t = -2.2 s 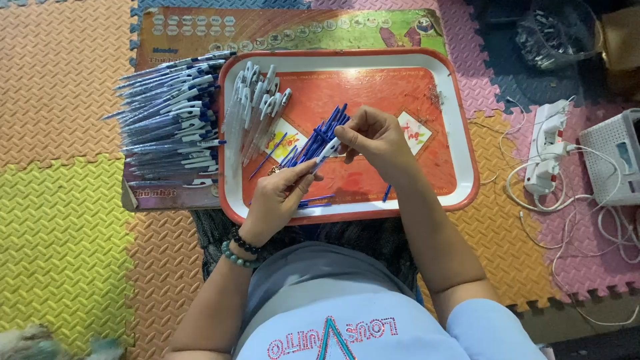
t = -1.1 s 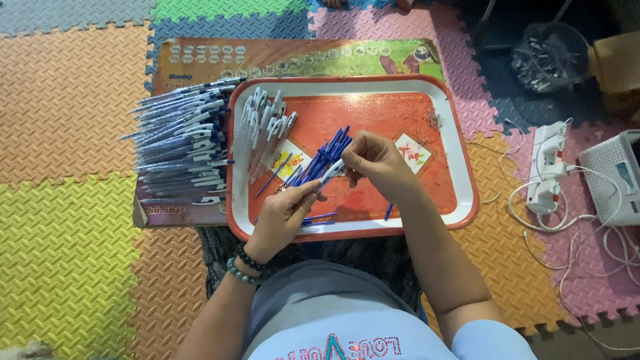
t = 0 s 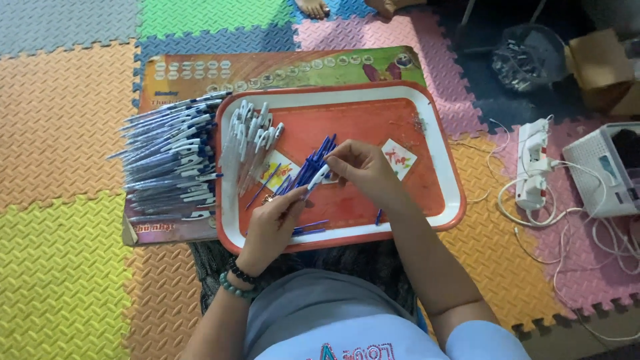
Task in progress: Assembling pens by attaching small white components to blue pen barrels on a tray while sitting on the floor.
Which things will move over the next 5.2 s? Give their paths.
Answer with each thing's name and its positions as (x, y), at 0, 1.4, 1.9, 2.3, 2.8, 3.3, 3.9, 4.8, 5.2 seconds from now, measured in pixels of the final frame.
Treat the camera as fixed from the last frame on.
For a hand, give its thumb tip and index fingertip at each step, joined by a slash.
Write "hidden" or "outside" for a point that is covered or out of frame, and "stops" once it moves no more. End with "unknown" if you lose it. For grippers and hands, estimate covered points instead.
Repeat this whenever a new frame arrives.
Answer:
clear pen with white clip: (312, 185) (315, 183) (310, 182) (311, 183) (311, 183) (312, 185) (161, 143) hidden hidden
left hand: (299, 203)/(308, 186) (301, 201)/(308, 188) (299, 199)/(306, 185) (299, 200)/(306, 186) (298, 202)/(305, 189) (301, 202)/(307, 189) (142, 156)/(146, 147) (167, 153)/(171, 134) (252, 177)/(253, 167)
right hand: (329, 159)/(326, 160) (329, 157)/(334, 165) (329, 155)/(329, 153) (327, 158)/(332, 161) (324, 157)/(330, 166) (328, 155)/(330, 165) (343, 144)/(339, 155) (413, 121)/(416, 121) (364, 177)/(364, 173)

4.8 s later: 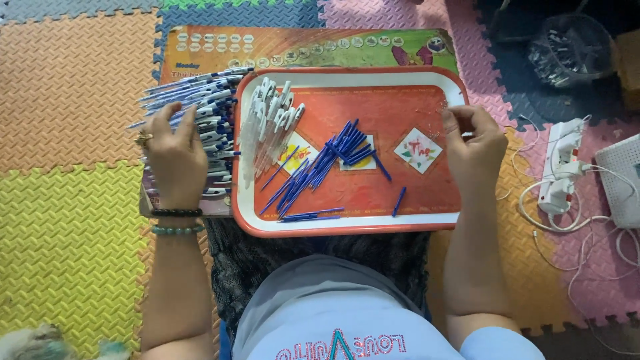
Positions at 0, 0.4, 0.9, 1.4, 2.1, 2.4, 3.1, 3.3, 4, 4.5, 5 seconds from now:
clear pen with white clip: hidden hidden hidden (281, 145) (310, 145) (328, 167) (338, 170) (338, 170) (310, 160) stops
clear pen barrel with white clip: hidden hidden (296, 133) (303, 136) (314, 140) stops
left hand: (188, 127)/(194, 107) (271, 157)/(272, 148) (283, 162)/(278, 153) (281, 159)/(279, 153) (314, 177)/(305, 143) (331, 188)/(332, 172) (330, 193)/(335, 172) (329, 193)/(335, 172) (314, 180)/(311, 160) (319, 184)/(317, 164) (315, 182)/(312, 162)
right hand: (447, 111)/(450, 111) (387, 166)/(388, 162) (437, 140)/(438, 134) (433, 142)/(436, 138) (400, 144)/(400, 131) (354, 149)/(356, 135) (358, 148)/(366, 138) (355, 151)/(357, 143) (342, 197)/(343, 188) (339, 169)/(342, 164) (343, 170)/(345, 163)

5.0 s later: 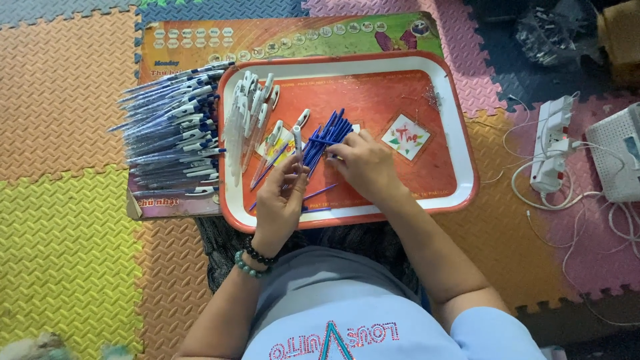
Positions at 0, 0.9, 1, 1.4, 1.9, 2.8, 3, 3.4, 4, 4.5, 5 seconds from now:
clear pen with white clip: (299, 154) (300, 154) (301, 153) (315, 165) (322, 170) (324, 174) (320, 170) (321, 168) (325, 173) stops
thin blue ink refill: (311, 195) (311, 193) (319, 185) (385, 132) (380, 142) (330, 170) hidden hidden hidden hidden hidden
short blue pen plunger: (388, 193) (388, 193) (388, 193) (388, 193) (388, 193) (388, 193) (388, 193) (370, 181) (367, 136) (358, 137) (384, 135)
left hand: (301, 175)/(297, 155) (303, 175)/(300, 155) (304, 177)/(301, 156) (311, 182)/(315, 162) (315, 185)/(322, 166) (318, 186)/(321, 172) (316, 183)/(318, 171) (316, 184)/(318, 171) (319, 187)/(323, 176) stops
right hand: (331, 162)/(332, 155) (335, 185)/(339, 179) (353, 170)/(349, 164) (424, 122)/(423, 124) (415, 120)/(410, 126) (361, 153)/(359, 149) (396, 162)/(402, 164) (368, 186)/(375, 179) (367, 137)/(375, 115) (357, 144)/(363, 119) (359, 141)/(364, 121)

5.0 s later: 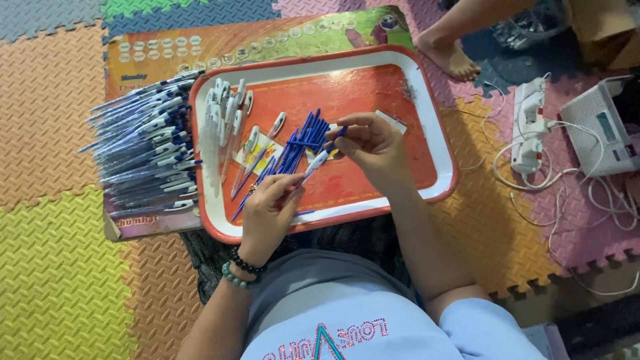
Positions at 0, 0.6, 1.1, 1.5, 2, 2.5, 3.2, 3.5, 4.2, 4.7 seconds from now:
right hand: (335, 141)/(338, 120) (336, 140)/(337, 124) (337, 141)/(336, 127) (339, 141)/(339, 128) (343, 135)/(342, 126) (342, 136)/(343, 121) (343, 133)/(345, 121) (346, 132)/(345, 121) (349, 130)/(349, 120) (351, 129)/(351, 121)

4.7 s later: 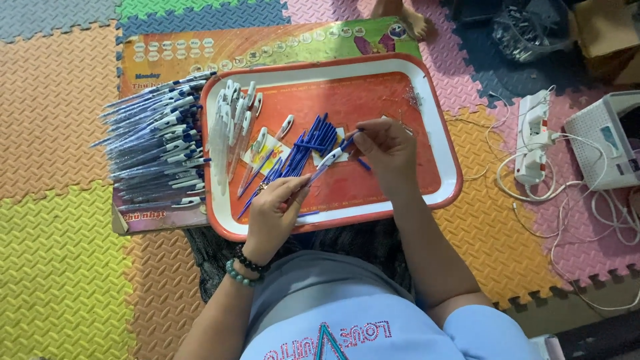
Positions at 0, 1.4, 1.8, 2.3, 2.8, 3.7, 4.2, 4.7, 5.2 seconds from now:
clear pen with white clip: (318, 171) (318, 170) (318, 171) (319, 172) (318, 171) (317, 171) (316, 173) (316, 171) (247, 162)
left hand: (307, 189)/(310, 177) (305, 188)/(308, 176) (305, 188)/(308, 176) (306, 189)/(310, 179) (305, 188)/(309, 178) (302, 187)/(306, 176) (303, 187)/(307, 175) (304, 188)/(309, 178) (232, 183)/(239, 170)
right hand: (359, 134)/(359, 125) (358, 134)/(355, 122) (358, 134)/(355, 125) (353, 139)/(353, 132) (351, 142)/(344, 135) (344, 148)/(341, 145) (344, 148)/(341, 147) (342, 145)/(342, 150) (323, 164)/(321, 158)

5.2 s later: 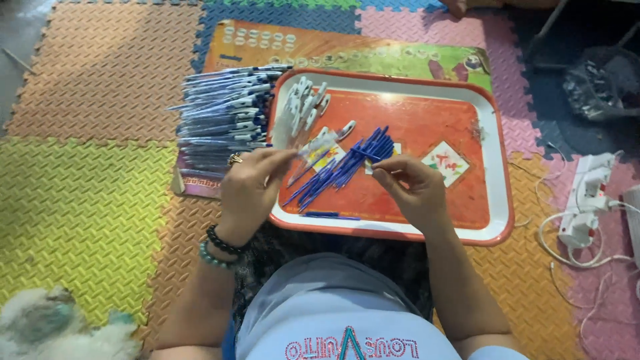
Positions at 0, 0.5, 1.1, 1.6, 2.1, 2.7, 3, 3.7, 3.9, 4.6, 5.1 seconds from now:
clear pen with white clip: (305, 151) (213, 68) (226, 67) (232, 67) hidden hidden hidden hidden hidden hidden hidden
clear pen barrel with white clip: (304, 147) (304, 147) (304, 147) (304, 147) (309, 136) (265, 131) (239, 128) (357, 167) (357, 170) (363, 174) (336, 161)
left hand: (285, 168)/(296, 157) (189, 80)/(198, 74) (193, 80)/(221, 68) (219, 92)/(234, 84) (314, 145)/(303, 147) (303, 145)/(306, 138) (238, 137)/(231, 117) (351, 179)/(358, 153) (350, 182)/(357, 160) (354, 185)/(361, 169) (332, 173)/(332, 155)
right hand: (376, 170)/(375, 164) (403, 166)/(402, 161) (407, 166)/(405, 162) (428, 163)/(428, 158) (453, 152)/(453, 150) (446, 157)/(449, 150) (447, 160)/(452, 155) (385, 149)/(389, 140) (397, 145)/(405, 138) (383, 158)/(387, 151) (372, 154)/(371, 151)

